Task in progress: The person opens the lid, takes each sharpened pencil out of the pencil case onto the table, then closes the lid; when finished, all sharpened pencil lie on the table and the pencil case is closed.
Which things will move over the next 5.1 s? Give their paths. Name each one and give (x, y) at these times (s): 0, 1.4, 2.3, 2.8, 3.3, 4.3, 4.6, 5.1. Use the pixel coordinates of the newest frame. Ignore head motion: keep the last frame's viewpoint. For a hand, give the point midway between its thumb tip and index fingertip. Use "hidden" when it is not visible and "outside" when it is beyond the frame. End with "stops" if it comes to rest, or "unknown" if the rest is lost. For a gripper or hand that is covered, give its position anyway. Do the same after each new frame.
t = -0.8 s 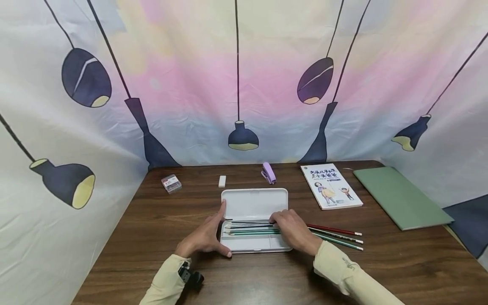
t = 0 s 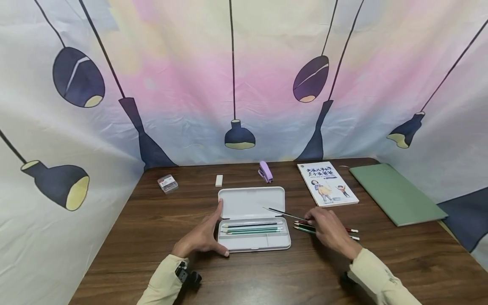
teal and black striped pencil: (291, 216) (309, 235) (319, 237) stops
teal striped pencil: (253, 229) (253, 229) (253, 229) (251, 229) (256, 219) (311, 225) (316, 241) (316, 237)
right hand: (303, 222) (318, 235) (265, 229) (265, 229) (271, 222) (329, 235) (337, 246) (337, 246)

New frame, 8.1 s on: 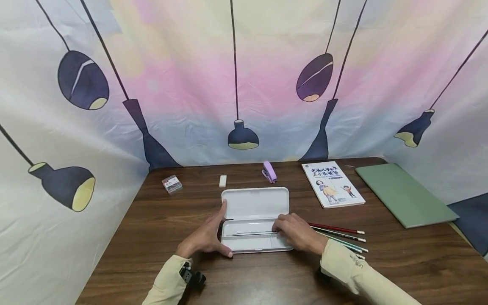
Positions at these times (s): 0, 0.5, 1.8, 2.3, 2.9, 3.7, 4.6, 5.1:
dark blue pencil: (255, 233) (256, 233) (315, 217) (323, 240) (321, 243) hidden hidden hidden
right hand: (270, 234) (272, 233) (329, 228) (343, 247) (340, 253) (277, 222) (268, 236) (270, 228)

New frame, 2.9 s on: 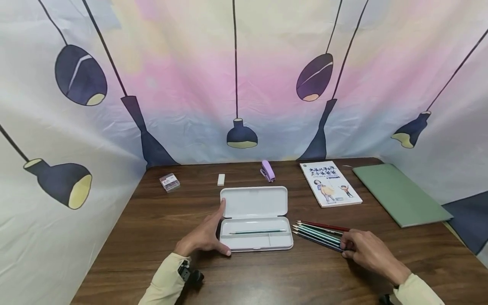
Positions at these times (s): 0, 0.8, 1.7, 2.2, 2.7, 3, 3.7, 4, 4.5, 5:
teal pencil: (258, 231) (258, 231) (254, 233) (261, 225) (272, 218) (283, 216) (319, 226) (321, 240) (320, 246) hidden
right hand: (338, 252) (276, 221) (266, 234) (269, 227) (281, 222) (294, 223) (330, 237) (338, 254) (336, 254) (290, 222)

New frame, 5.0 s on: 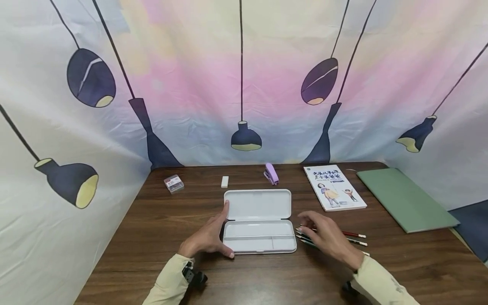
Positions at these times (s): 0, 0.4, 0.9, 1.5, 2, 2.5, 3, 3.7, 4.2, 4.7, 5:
teal pencil: hidden hidden hidden (258, 233) (262, 222) (289, 219) (317, 231) (321, 252) (324, 255) (322, 253) hidden
right hand: (294, 225) (264, 230) (268, 237) (270, 238) (274, 227) (301, 229) (331, 243) (340, 264) (341, 264) (297, 199) (279, 188)

